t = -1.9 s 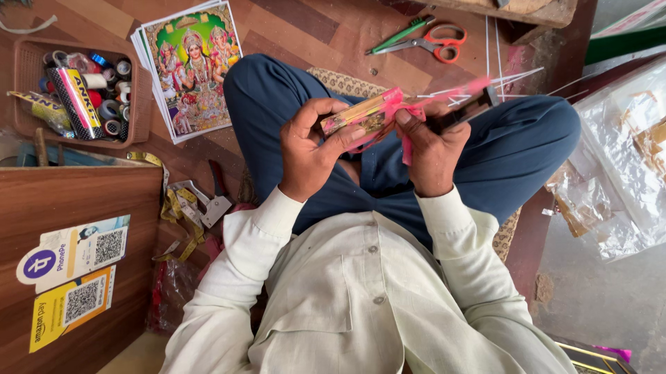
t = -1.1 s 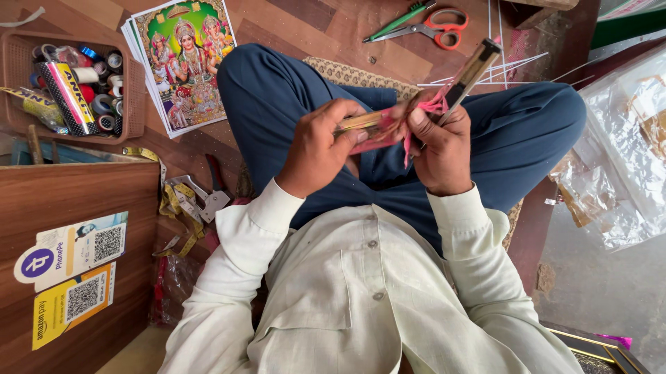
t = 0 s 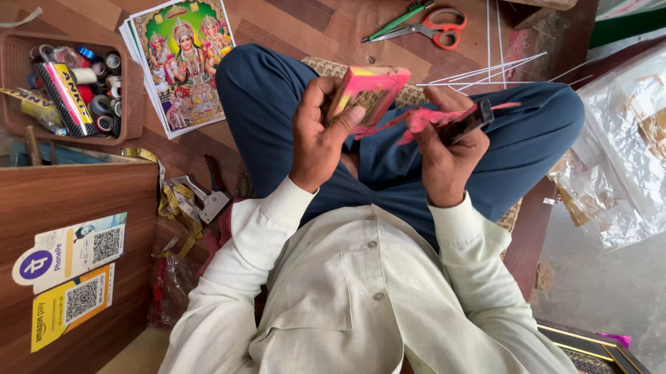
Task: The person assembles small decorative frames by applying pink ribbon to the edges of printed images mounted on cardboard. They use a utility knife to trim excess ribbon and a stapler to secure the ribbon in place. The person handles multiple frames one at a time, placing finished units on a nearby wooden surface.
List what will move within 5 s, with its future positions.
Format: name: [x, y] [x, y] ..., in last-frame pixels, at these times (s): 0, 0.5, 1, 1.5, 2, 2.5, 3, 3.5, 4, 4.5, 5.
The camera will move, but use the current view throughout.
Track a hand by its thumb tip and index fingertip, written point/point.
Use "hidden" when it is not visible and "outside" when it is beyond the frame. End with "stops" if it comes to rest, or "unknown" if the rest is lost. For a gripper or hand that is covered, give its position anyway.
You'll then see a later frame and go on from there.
small pink-edged picture frame: [366, 99] [367, 115] [343, 81] [348, 78] [363, 90] [359, 74] outside outside stops
metal utility knife: [466, 123] [414, 110] [460, 105] [427, 110] [410, 110] [469, 83] outside [431, 17] [422, 16] [414, 27] hidden
strip of pink tape: [421, 118] [420, 98] [416, 116] [391, 127] [390, 120] [431, 91] [476, 12] [438, 11] outside outside outside
left hand: [359, 107]/[349, 88] [367, 121]/[358, 104] [327, 85]/[333, 70] [343, 88]/[343, 71] [354, 101]/[349, 76] [346, 61]/[348, 55] outside [413, 48]/[421, 45] outside [397, 41]/[404, 41] outside
right hand: [413, 118]/[430, 92] [417, 110]/[412, 95] [412, 116]/[416, 106] [389, 127]/[387, 114] [384, 127]/[385, 129] [431, 92]/[431, 93] [467, 18]/[464, 16] [417, 49]/[422, 42] [411, 41]/[413, 36] [402, 51]/[404, 43] [402, 47]/[392, 50]

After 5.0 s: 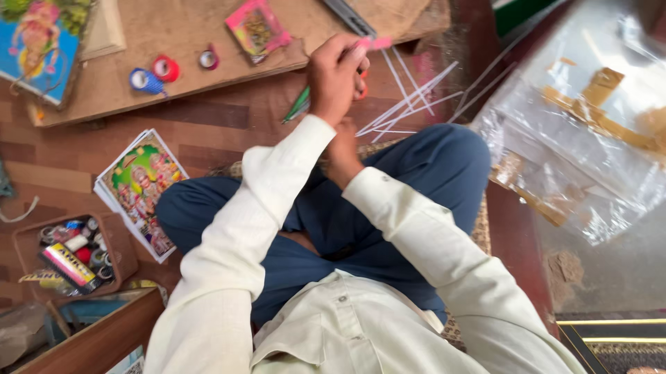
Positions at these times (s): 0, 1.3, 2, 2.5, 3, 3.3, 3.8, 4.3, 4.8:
small pink-edged picture frame: [257, 29] [262, 27] [274, 75] [254, 73] [232, 75] [249, 101] [246, 91] [268, 90] [210, 72]
metal utility knife: hidden [310, 140] [288, 142] stops
left hand: [358, 46]/[360, 44] [302, 61]/[266, 7] [295, 99]/[269, 35] [274, 81]/[271, 63] [285, 82]/[277, 73] [289, 98]/[281, 91] [270, 89]/[278, 68] [270, 80]/[272, 66] [222, 67]/[222, 54]
right hand: [321, 111]/[314, 116] [313, 140]/[308, 139] [311, 77]/[309, 61] [307, 68]/[305, 41] [293, 84]/[274, 78] [306, 90]/[291, 89] [290, 98]/[289, 105] [286, 141]/[272, 136] [294, 83]/[300, 64]

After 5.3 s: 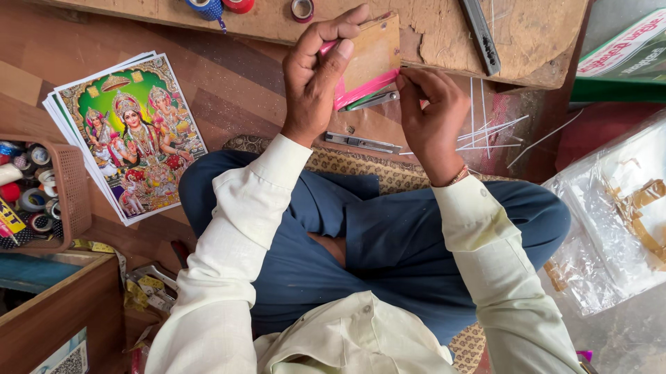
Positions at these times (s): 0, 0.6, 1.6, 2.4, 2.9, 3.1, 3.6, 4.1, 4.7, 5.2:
small pink-edged picture frame: [364, 62] [360, 69] [356, 68] [350, 74] [351, 56] [365, 62] [361, 72] [362, 78] [379, 69] [382, 89]
strip of pink tape: hidden hidden hidden [366, 95] [372, 78] [385, 85] [393, 87] [399, 105] [407, 101] [420, 116]
left hand: [347, 45]/[357, 32] [343, 51]/[348, 33] [339, 47]/[341, 32] [347, 63]/[335, 46] [345, 48]/[335, 28] [364, 61]/[352, 39] [365, 70]/[361, 62] [368, 75]/[364, 66] [386, 66]/[380, 57] [378, 71]/[392, 75]
right hand: [401, 76]/[404, 70] [389, 95]/[394, 90] [391, 92]/[392, 82] [378, 118]/[381, 106] [409, 83]/[389, 92] [390, 80]/[377, 96] [389, 103]/[383, 110] [398, 121]/[398, 129] [416, 93]/[425, 111] [445, 84]/[471, 96]

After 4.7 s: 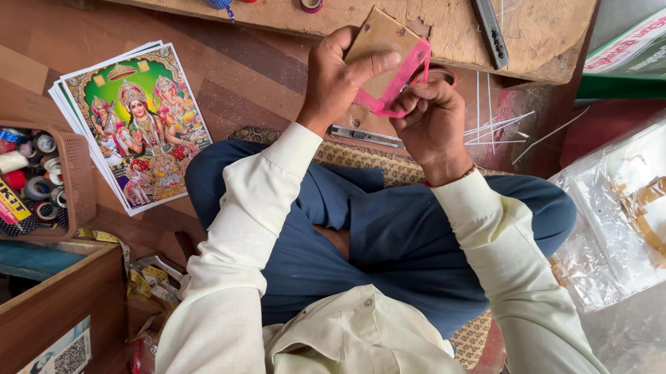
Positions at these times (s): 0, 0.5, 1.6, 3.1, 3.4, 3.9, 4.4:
small pink-edged picture frame: [387, 60] [390, 80] [387, 93] [372, 74] [357, 85] [371, 72] [373, 64]
strip of pink tape: [414, 93] [427, 109] [428, 100] [403, 89] [537, 5] [425, 118] [433, 129]
left hand: [395, 57]/[389, 49] [387, 62]/[400, 67] [389, 81]/[399, 72] [362, 46]/[385, 48] [345, 53]/[368, 56] [365, 51]/[376, 37] [371, 52]/[372, 33]
right hand: [423, 86]/[432, 104] [453, 77]/[479, 89] [454, 47]/[454, 55] [406, 95]/[400, 89] [538, 9]/[526, 24] [427, 60]/[415, 54] [419, 63]/[411, 75]

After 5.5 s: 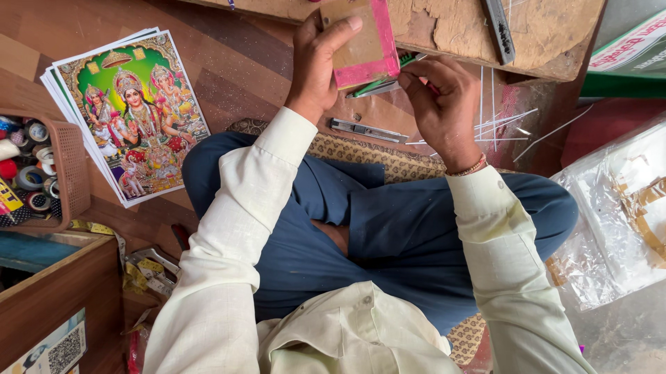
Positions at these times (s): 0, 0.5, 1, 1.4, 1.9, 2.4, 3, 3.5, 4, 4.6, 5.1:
small pink-edged picture frame: [359, 39] [354, 38] [379, 45] [398, 45] [394, 53] [400, 52] [388, 41] [375, 35] [376, 37] [367, 78] [375, 63]
strip of pink tape: hidden [405, 132] [426, 87] [455, 74] [463, 72] [459, 75] [452, 82] [437, 78] [408, 121] [416, 75] [417, 71]
left hand: [351, 26]/[353, 12] [350, 22]/[341, 1] [377, 36]/[376, 16] [393, 62]/[391, 35] [393, 69]/[395, 42] [392, 64]/[395, 39] [375, 59]/[397, 38] [383, 60]/[402, 47] [385, 61]/[399, 48] [376, 42]/[370, 52] [383, 66]/[376, 52]
right hand: [405, 78]/[405, 72] [402, 83]/[395, 85] [394, 74]/[391, 66] [419, 56]/[427, 33] [428, 59]/[430, 42] [420, 63]/[429, 41] [429, 57]/[430, 56] [420, 65]/[420, 68] [418, 68]/[423, 71] [384, 72]/[388, 59] [392, 63]/[402, 59]

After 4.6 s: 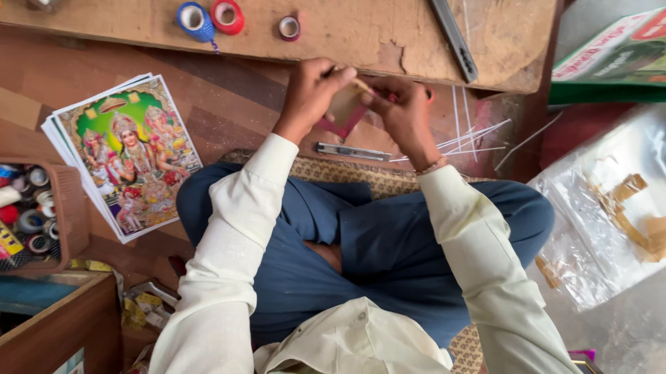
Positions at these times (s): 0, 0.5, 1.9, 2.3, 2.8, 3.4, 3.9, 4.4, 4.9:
small pink-edged picture frame: [347, 104] [352, 90] [316, 42] [344, 57] [361, 50] [361, 76] [365, 96] [365, 86] [368, 78]
strip of pink tape: [392, 98] [392, 94] hidden [424, 96] [418, 99] [409, 104] [437, 95] stops
left hand: [351, 72]/[347, 80] [359, 92]/[351, 80] [328, 59]/[338, 47] [354, 74]/[353, 56] [356, 91]/[364, 85] [370, 85]/[360, 51] [366, 89]/[366, 78] [368, 86]/[361, 72] [368, 92]/[361, 69]
right hand: [363, 97]/[365, 85] [368, 89]/[377, 85] [394, 97]/[390, 100] [398, 99]/[404, 101] [426, 61]/[413, 78] [380, 91]/[384, 78] [402, 83]/[402, 64] [398, 81]/[400, 76] [399, 82]/[401, 82]

